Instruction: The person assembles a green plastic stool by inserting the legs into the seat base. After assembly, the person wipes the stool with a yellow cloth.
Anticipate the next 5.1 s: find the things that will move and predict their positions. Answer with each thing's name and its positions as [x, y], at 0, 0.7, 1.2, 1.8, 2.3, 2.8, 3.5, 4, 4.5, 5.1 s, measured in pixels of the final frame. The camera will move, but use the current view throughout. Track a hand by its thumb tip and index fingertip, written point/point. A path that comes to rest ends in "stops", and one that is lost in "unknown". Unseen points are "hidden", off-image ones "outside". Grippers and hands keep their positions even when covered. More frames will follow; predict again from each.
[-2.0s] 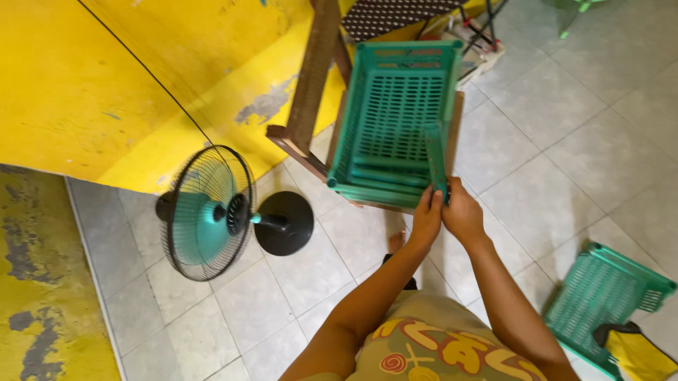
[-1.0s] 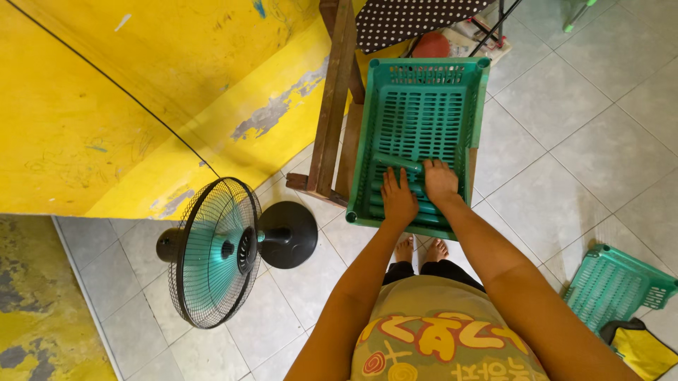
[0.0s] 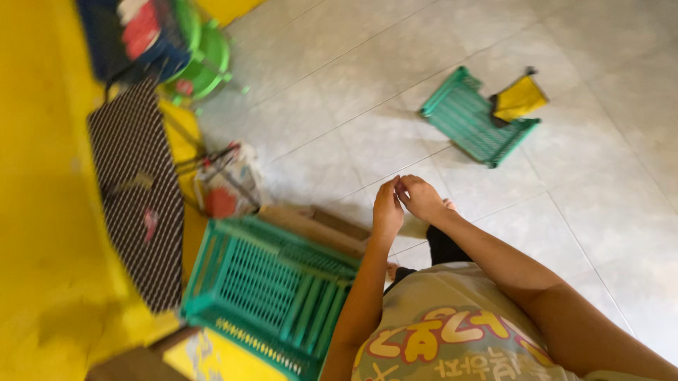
left hand: [395, 195]/[396, 177] [505, 149]/[519, 123] [476, 112]/[499, 91] [460, 116]/[488, 106] [468, 91]/[497, 82] [469, 59]/[495, 57] [491, 84]/[517, 89] [494, 100]/[517, 108] [515, 119]/[535, 134] [560, 109]/[575, 125]
right hand: [400, 191]/[402, 188] [505, 141]/[507, 140] [486, 103]/[488, 106] [475, 116]/[476, 120] [482, 91]/[481, 99] [481, 64]/[478, 73] [503, 93]/[497, 100] [506, 108]/[501, 115] [525, 132]/[515, 137] [556, 124]/[552, 131]

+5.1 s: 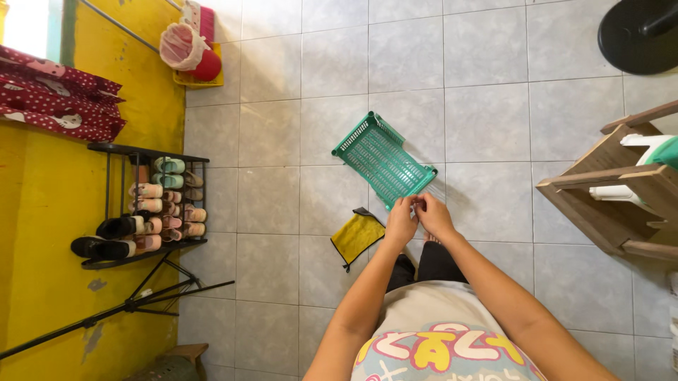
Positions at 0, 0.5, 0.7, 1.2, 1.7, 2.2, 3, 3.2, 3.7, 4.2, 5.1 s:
broken green slotted plastic tray: [383, 161] [383, 161] [383, 161] [383, 161] [383, 161] [383, 161] [407, 139] [423, 134] [421, 132] [437, 123] [505, 85]
yellow and grey cloth: [357, 236] [357, 236] [357, 236] [357, 236] [347, 241] [383, 167] [472, 160] [489, 167] [483, 150] [491, 142] [537, 130]
left hand: [417, 214]/[415, 195] [409, 196]/[406, 183] [396, 191]/[394, 179] [360, 203]/[351, 196] [363, 204]/[363, 205] [370, 158]/[367, 155] [454, 163]/[447, 153] [454, 164]/[449, 159] [397, 142]/[387, 133] [400, 141]/[396, 147] [460, 103]/[465, 98]
right hand: [416, 204]/[418, 200] [405, 190]/[409, 189] [394, 184]/[397, 182] [373, 183]/[374, 181] [379, 194]/[379, 189] [393, 157]/[392, 152] [498, 160]/[484, 154] [508, 161]/[500, 156] [501, 145]/[494, 140] [509, 136]/[503, 131] [575, 120]/[559, 119]

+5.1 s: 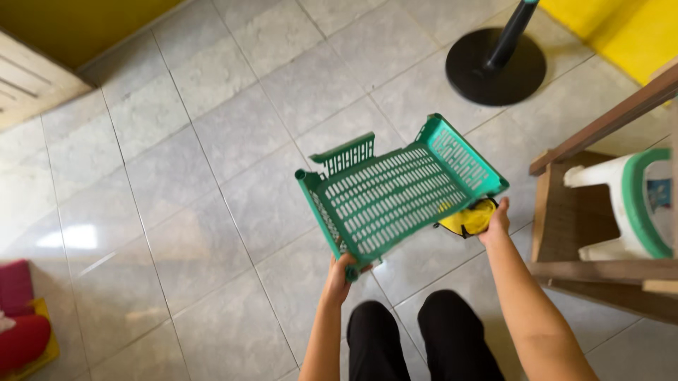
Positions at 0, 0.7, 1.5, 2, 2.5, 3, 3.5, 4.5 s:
broken green slotted plastic tray: [396, 193] [351, 177] [468, 235] [553, 182] [546, 139] [473, 140] [369, 116] [384, 110]
yellow and grey cloth: [468, 217] [518, 332] outside hidden outside outside outside outside
left hand: [352, 256]/[355, 240] [356, 294]/[381, 276] [530, 254]/[508, 229] [592, 217]/[571, 226] [546, 185]/[525, 188] [496, 223]/[457, 201] [373, 161]/[365, 172] [357, 140]/[377, 140]
right hand: [504, 194]/[484, 197] [544, 286]/[538, 275] outside/[664, 366] outside outside outside outside/[604, 85] [492, 223]/[488, 207]

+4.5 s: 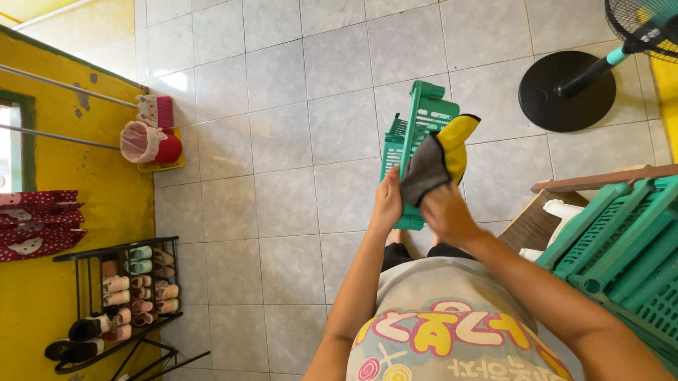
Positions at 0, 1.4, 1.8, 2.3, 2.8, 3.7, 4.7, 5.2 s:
broken green slotted plastic tray: [415, 150] [412, 149] [420, 165] [402, 180] [404, 188] [430, 174] [421, 168] [406, 187]
yellow and grey cloth: [436, 161] [433, 164] [463, 111] [440, 146] [445, 153] [445, 166] [442, 156] [520, 163]
left hand: [393, 171]/[405, 163] [395, 167]/[400, 165] [407, 180]/[408, 177] [400, 155]/[396, 156] [418, 166]/[410, 163] [403, 153]/[396, 164] [399, 147]/[394, 162] [342, 166]/[341, 181]
right hand: [421, 210]/[423, 205] [417, 205]/[416, 200] [453, 121]/[459, 104] [421, 157]/[424, 143] [437, 163]/[428, 154] [430, 184]/[425, 172] [447, 173]/[442, 162] [567, 140]/[553, 138]

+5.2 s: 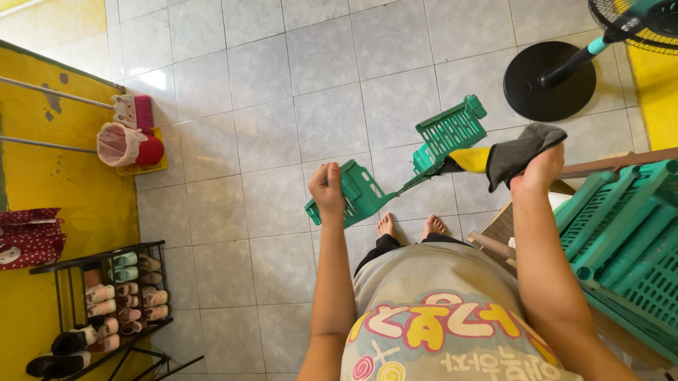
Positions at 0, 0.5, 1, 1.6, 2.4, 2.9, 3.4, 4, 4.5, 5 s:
broken green slotted plastic tray: [399, 182] [401, 189] [415, 176] [403, 182] [398, 175] [406, 176] [408, 176] [405, 191] [414, 171] [411, 175]
yellow and grey cloth: [511, 155] [496, 168] [495, 163] [503, 134] [490, 132] [434, 170] [442, 168] [471, 158] [440, 151] [426, 165]
left hand: [334, 163]/[333, 179] [284, 189]/[293, 202] [318, 184]/[316, 176] [408, 171]/[407, 159] [397, 171]/[398, 152] [408, 160]/[413, 150] [410, 165]/[412, 153] [411, 184]/[413, 165] [418, 162]/[403, 126] [415, 148]/[415, 132]
right hand: [556, 130]/[542, 128] [485, 135]/[490, 126] [495, 121]/[501, 125] [482, 143]/[490, 128] [539, 124]/[523, 119] [426, 173]/[427, 160] [452, 154]/[450, 144] [487, 124]/[498, 118] [448, 141]/[454, 134] [419, 156]/[430, 136]

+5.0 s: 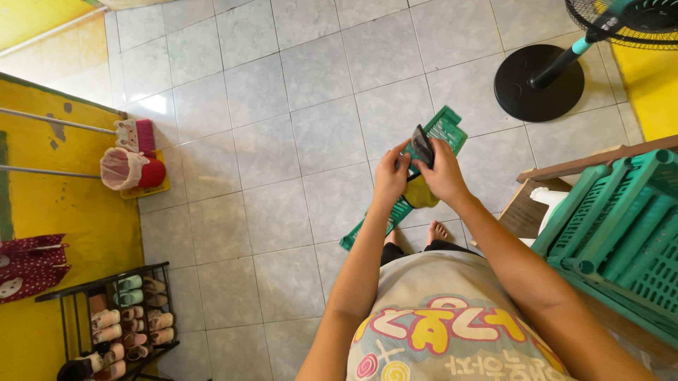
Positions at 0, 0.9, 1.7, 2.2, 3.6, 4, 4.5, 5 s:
broken green slotted plastic tray: [408, 180] [412, 144] [394, 129] [419, 145] [412, 133] [406, 147] [399, 144] [394, 178]
yellow and grey cloth: [422, 169] [428, 146] [445, 173] [435, 126] [417, 157] [447, 135] [428, 135] [436, 133]
left hand: [409, 153]/[409, 138] [389, 132]/[399, 129] [363, 147]/[371, 140] [381, 165]/[391, 160] [362, 151]/[372, 154] [375, 168]/[383, 155] [388, 177]/[385, 172] [383, 168]/[380, 165]
right hand: [414, 161]/[423, 141] [437, 173]/[429, 147] [471, 167]/[465, 145] [432, 149]/[423, 118] [423, 173]/[420, 149] [427, 145]/[427, 134] [418, 151]/[422, 133] [421, 142]/[432, 135]

